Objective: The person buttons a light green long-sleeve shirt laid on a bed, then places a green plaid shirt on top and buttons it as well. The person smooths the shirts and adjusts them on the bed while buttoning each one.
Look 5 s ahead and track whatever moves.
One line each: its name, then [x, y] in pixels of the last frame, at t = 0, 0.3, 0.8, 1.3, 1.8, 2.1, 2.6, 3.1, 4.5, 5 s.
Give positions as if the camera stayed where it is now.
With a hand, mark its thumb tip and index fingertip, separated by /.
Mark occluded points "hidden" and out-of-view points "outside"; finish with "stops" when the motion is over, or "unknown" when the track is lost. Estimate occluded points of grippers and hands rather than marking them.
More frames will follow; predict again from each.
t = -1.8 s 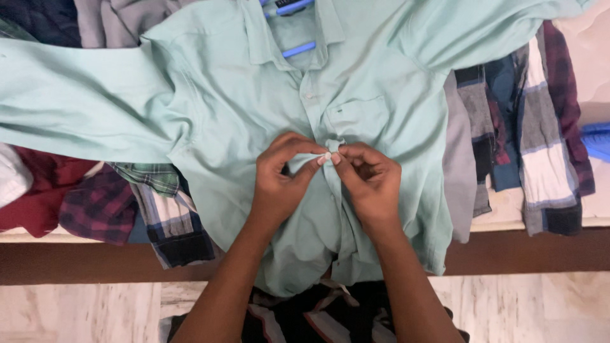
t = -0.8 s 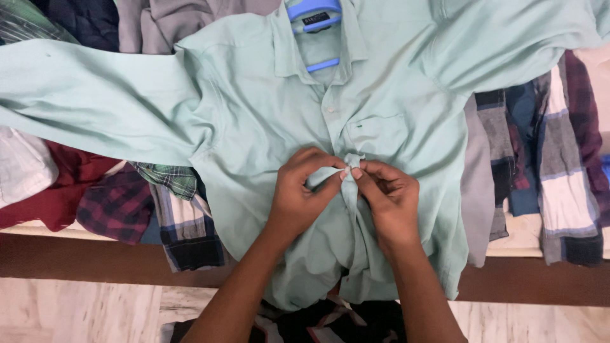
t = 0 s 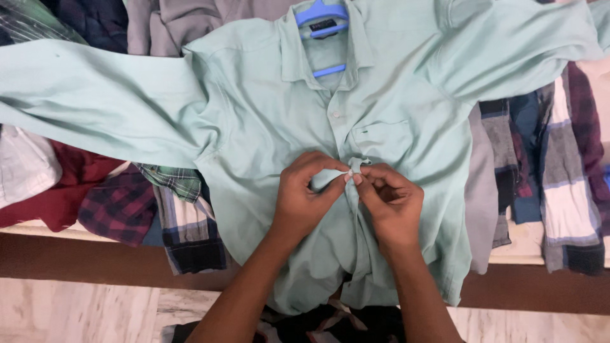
light green long-sleeve shirt: [337, 135] [337, 136] [335, 136] [333, 135] [334, 132] [334, 132] [332, 134] [337, 132] [342, 150] [335, 153]
left hand: [344, 178]/[343, 169] [344, 176]/[341, 167] [341, 178]/[345, 169] [351, 186]/[371, 163] [350, 180]/[351, 173] [350, 184]/[349, 178] [345, 178]/[351, 172] [342, 169]/[340, 163] [358, 219]/[352, 209] [355, 206]/[340, 194]
right hand: [355, 179]/[356, 170] [354, 178]/[357, 169] [350, 179]/[356, 170] [351, 193]/[361, 182] [360, 184]/[372, 173] [363, 181]/[371, 177] [358, 185]/[363, 184] [356, 180]/[362, 172] [363, 206]/[367, 209] [362, 203]/[363, 194]

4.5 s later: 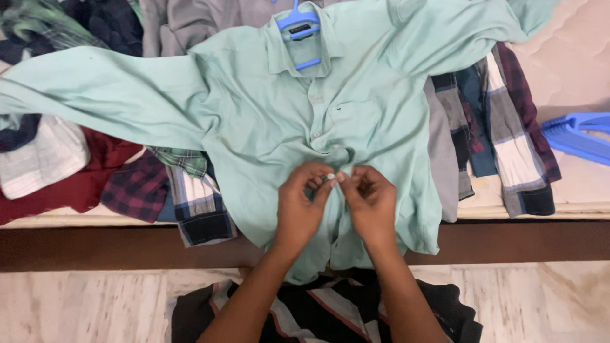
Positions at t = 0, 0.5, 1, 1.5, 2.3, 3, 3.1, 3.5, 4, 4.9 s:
light green long-sleeve shirt: [319, 129] [315, 137] [316, 133] [314, 135] [313, 136] [315, 135] [314, 136] [310, 138] [310, 144] [308, 152]
left hand: [336, 178]/[330, 170] [334, 174]/[322, 166] [330, 177]/[327, 161] [331, 179]/[320, 154] [326, 181]/[322, 159] [329, 179]/[324, 159] [331, 182]/[326, 161] [329, 180]/[325, 169] [330, 184]/[326, 166] [331, 190]/[327, 165]
right hand: [341, 174]/[344, 178] [341, 177]/[341, 170] [340, 174]/[346, 176] [339, 176]/[346, 177] [339, 181]/[340, 180] [338, 184]/[338, 180] [337, 183]/[337, 178] [339, 182]/[342, 182] [340, 185]/[340, 181] [336, 189]/[341, 185]

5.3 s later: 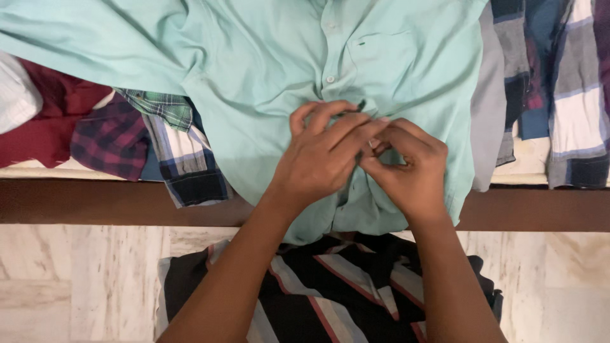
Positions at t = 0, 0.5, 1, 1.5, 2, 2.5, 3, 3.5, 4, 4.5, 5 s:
light green long-sleeve shirt: [331, 79] [328, 78] [332, 79] [338, 67] [340, 62] [343, 62] [350, 49] [343, 37] outside outside outside
left hand: [368, 141]/[385, 117] [364, 140]/[361, 131] [361, 134]/[366, 125] [366, 141]/[359, 130] [363, 134]/[360, 128] [360, 123]/[355, 109] [329, 19]/outside outside unknown
right hand: [367, 147]/[375, 135] [370, 138]/[378, 125] [370, 138]/[374, 130] [389, 121]/[395, 110] [387, 120]/[392, 108] [385, 121]/[391, 108] [390, 62]/[393, 60] outside outside [484, 87]/[518, 67] [491, 136]/[517, 121]

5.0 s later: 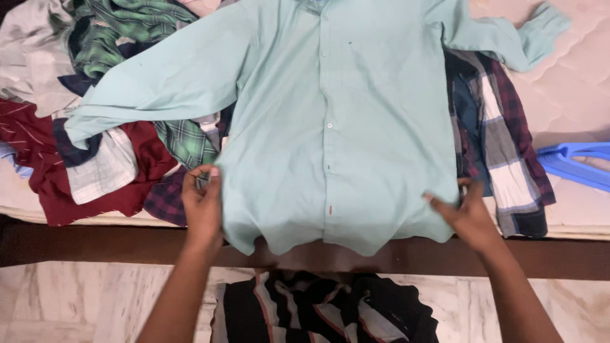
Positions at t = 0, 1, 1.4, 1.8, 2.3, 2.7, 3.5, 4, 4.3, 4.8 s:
light green long-sleeve shirt: [334, 105] [331, 123] [326, 130] [324, 137] stops
left hand: [223, 178]/[218, 170] [266, 214]/[261, 206] [316, 195]/[319, 179] [319, 193]/[318, 184] [326, 190]/[318, 183] [324, 189]/[317, 182] [323, 190]/[321, 182] stops
right hand: [439, 197]/[460, 185] [422, 188]/[428, 183] [323, 198]/[331, 183] [329, 192]/[333, 190] [332, 190]/[336, 191] [331, 187]/[331, 185] [332, 190]/[331, 185] [331, 191]/[330, 186] [332, 190]/[330, 185] [328, 192]/[330, 188]

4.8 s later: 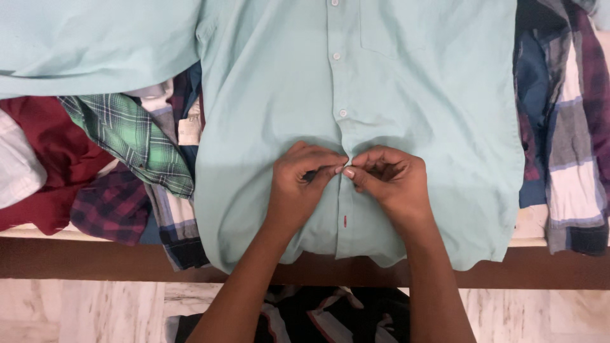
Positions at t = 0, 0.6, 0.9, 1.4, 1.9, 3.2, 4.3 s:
light green long-sleeve shirt: [349, 93] [348, 95] [348, 94] [348, 95] [351, 94] [352, 68] [357, 47]
left hand: [340, 168]/[344, 157] [342, 168]/[341, 162] [341, 174]/[338, 166] [340, 174]/[331, 171] [346, 191]/[342, 184] [343, 208]/[344, 185] [349, 184]/[346, 177]
right hand: [349, 170]/[352, 165] [351, 169]/[351, 165] [350, 170]/[350, 169] [351, 170]/[349, 171] [354, 164]/[354, 166] [369, 185]/[370, 185] [353, 190]/[362, 202]

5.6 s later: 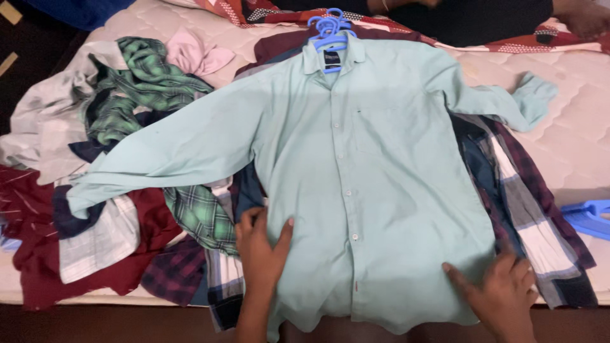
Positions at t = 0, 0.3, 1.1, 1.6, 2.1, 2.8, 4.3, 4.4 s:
green plaid shirt: [143, 100] [143, 100] [143, 100] [89, 103] [363, 229] [376, 240] [392, 224] [390, 223]
left hand: [291, 222]/[267, 210] [218, 175]/[205, 140] [202, 161]/[182, 122] [122, 146]/[98, 133] outside/[486, 308] [321, 250]/[315, 245] [296, 235]/[293, 229] [295, 234]/[291, 229]
right hand: [445, 269]/[502, 240] [375, 245]/[405, 207] [374, 241]/[394, 205] [365, 248]/[393, 207] [390, 234]/[387, 220] [482, 258]/[448, 236] [411, 247]/[412, 246] [411, 248]/[413, 247]

